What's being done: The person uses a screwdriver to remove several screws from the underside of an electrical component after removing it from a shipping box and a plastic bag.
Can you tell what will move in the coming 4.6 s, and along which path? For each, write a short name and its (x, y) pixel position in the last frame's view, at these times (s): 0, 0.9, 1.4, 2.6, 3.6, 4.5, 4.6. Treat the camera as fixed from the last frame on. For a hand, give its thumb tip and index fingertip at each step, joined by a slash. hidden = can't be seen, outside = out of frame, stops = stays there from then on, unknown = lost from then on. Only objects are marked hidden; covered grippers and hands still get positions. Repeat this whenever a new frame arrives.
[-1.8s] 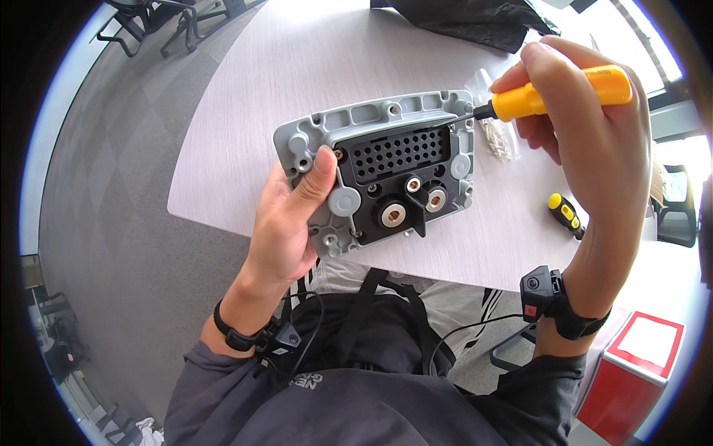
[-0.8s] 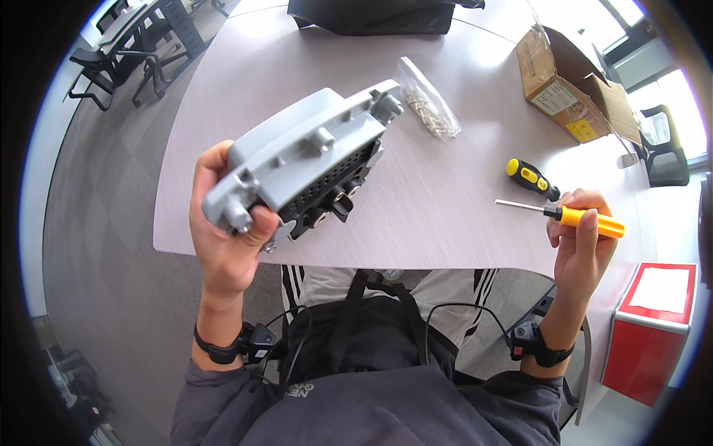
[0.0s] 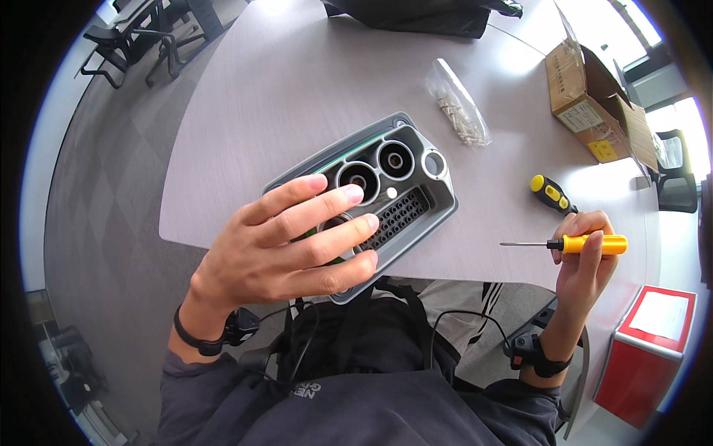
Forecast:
small yellow screwdriver handle: (594, 244) (507, 265) (456, 277) (474, 327) (384, 322) (399, 339) (401, 338)
reversible screwdriver shaft with black collar: (534, 244) (433, 260) (393, 252) (361, 323) (292, 324) (350, 333) (351, 331)
left hand: (350, 251)/(362, 259) (369, 273)/(317, 152) (364, 256)/(320, 147) (316, 336)/(305, 339) (353, 334)/(347, 321) (372, 348)/(365, 333) (374, 349)/(367, 334)
right hand: (599, 236)/(572, 231) (520, 258)/(506, 245) (492, 280)/(460, 257) (444, 328)/(460, 326) (370, 328)/(371, 305) (371, 342)/(381, 326) (373, 343)/(383, 326)

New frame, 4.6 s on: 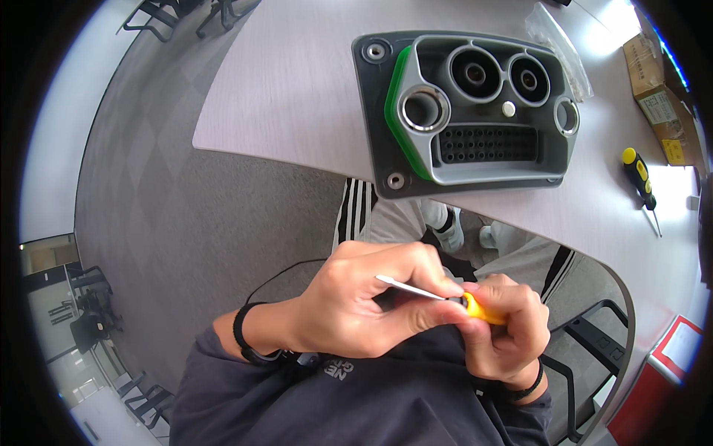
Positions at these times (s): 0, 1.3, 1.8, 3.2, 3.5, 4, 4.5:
gray electrical connector housing: (468, 111) (481, 119) (478, 119) (475, 126) stops
small yellow screwdriver handle: (482, 310) (639, 211) (628, 199) (527, 308) (485, 314) (495, 300) (480, 294)
reversible screwdriver shaft with black collar: (421, 292) (536, 160) (515, 153) (424, 284) (374, 308) (409, 271) (398, 284)
left hand: (448, 320)/(445, 297) (423, 197)/(419, 43) (428, 205)/(421, 49) (382, 294)/(365, 284) (380, 316)/(374, 267) (427, 303)/(432, 265) (425, 311)/(418, 274)
right hand: (442, 313)/(465, 290) (591, 249)/(652, 201) (596, 237)/(649, 170) (486, 314)/(493, 292) (458, 327)/(459, 290) (451, 312)/(464, 271) (450, 305)/(463, 262)

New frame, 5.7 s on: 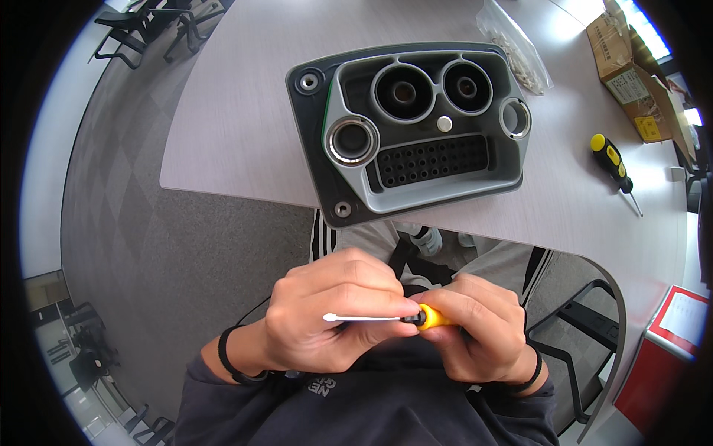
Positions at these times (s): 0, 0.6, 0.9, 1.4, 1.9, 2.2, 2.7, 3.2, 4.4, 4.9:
gray electrical connector housing: (412, 130) (412, 130) (423, 127) (442, 128) (515, 212) (514, 145) (481, 127) (484, 142) (528, 164) (536, 169)
small yellow screwdriver handle: (436, 318) (654, 251) (646, 256) (661, 263) (661, 263) (661, 263) (642, 262) (651, 248) stops
reversible screwdriver shaft with black collar: (377, 319) (654, 214) (647, 227) (662, 229) (662, 229) (662, 229) (641, 228) (653, 227) (657, 221) (657, 221)
left hand: (417, 326)/(408, 304) (376, 248)/(367, 97) (384, 216)/(360, 64) (400, 222)/(331, 60) (431, 125)/(512, 186) (422, 68)/(471, 114) (402, 57)/(444, 116) (429, 79)/(401, 126) (534, 110)/(514, 105) (543, 121)/(525, 116)
right hand: (412, 321)/(418, 291) (652, 243)/(657, 229) (646, 250)/(651, 241) (628, 254)/(647, 233) (589, 238)/(584, 212) (571, 199)/(558, 194) (638, 258)/(644, 256) (652, 249)/(655, 250) unknown

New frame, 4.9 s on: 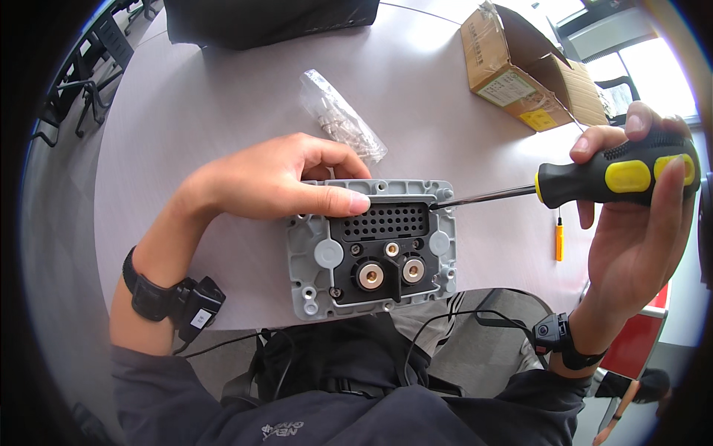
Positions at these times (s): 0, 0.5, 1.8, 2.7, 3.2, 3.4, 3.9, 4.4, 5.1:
gray electrical connector housing: (372, 249) (371, 248) (430, 234) (453, 247) (449, 247) stops
large black and yellow screwdriver: (602, 181) (600, 180) (631, 272) (612, 280) (616, 284) (610, 293) (592, 292) (565, 300) (576, 315)
left hand: (362, 213)/(363, 187) (362, 214)/(365, 189) (456, 277)/(471, 313) (405, 290)/(434, 192) (411, 293)/(430, 191) (411, 288)/(428, 192) (416, 279)/(437, 203) (428, 302)/(425, 267) (423, 286)/(414, 274)
right hand: (678, 181)/(647, 118) (663, 177)/(641, 116) (680, 278)/(678, 238) (656, 284)/(661, 244) (654, 290)/(659, 252) (653, 306)/(661, 268) (636, 289)/(625, 266) (604, 299)/(592, 276) (606, 333)/(612, 304)

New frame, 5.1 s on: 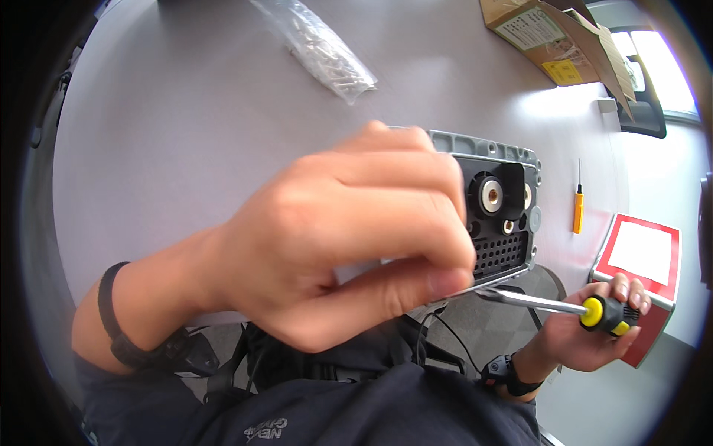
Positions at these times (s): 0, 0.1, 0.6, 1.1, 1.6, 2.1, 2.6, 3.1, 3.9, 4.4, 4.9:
gray electrical connector housing: (481, 212) (481, 212) (474, 219) (479, 223) (472, 225) (468, 229) (476, 223) (478, 222) (476, 222) stops
large black and yellow screwdriver: (600, 313) (627, 319) (635, 327) (635, 329) (661, 287) (663, 297) (659, 302) (660, 281) (650, 309) (654, 293) (644, 301)
left hand: (435, 294)/(422, 275) (390, 222)/(355, 231) (395, 292)/(442, 142) (398, 296)/(440, 142) (393, 309)/(460, 138) (402, 298)/(472, 148) (398, 279)/(472, 148) (402, 275)/(472, 152) (394, 271)/(469, 143) (397, 274)/(463, 146) (398, 275)/(467, 153)
right hand: (631, 342)/(640, 308) (650, 355)/(661, 328) unknown

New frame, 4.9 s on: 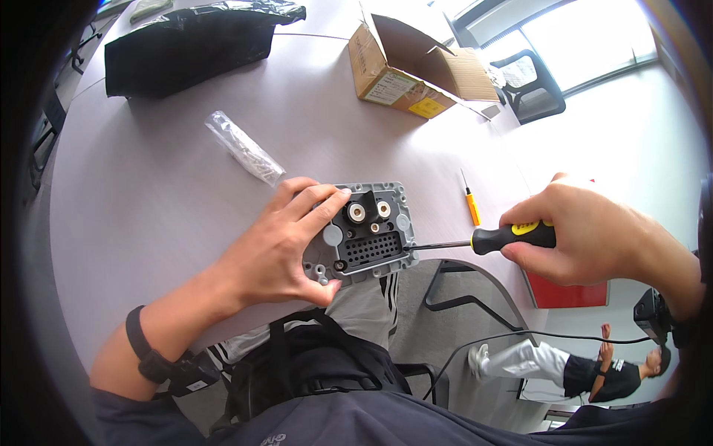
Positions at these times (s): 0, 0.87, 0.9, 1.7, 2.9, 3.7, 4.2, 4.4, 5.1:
large black and yellow screwdriver: (507, 236) (507, 236) (508, 236) (506, 245) (503, 230) (489, 231) (503, 213) (505, 220) (531, 224)
left hand: (328, 280)/(346, 196) (325, 275)/(346, 193) (323, 276)/(345, 195) (322, 275)/(346, 192) (355, 271)/(353, 188) (347, 270)/(354, 189) (326, 274)/(348, 192) stops
right hand: (519, 256)/(523, 240) (518, 253)/(510, 227) (518, 254)/(509, 227) (515, 229)/(539, 244) (502, 258)/(537, 248) (499, 253)/(513, 229) (501, 222)/(534, 218) (509, 204)/(537, 200) (527, 219)/(549, 210)

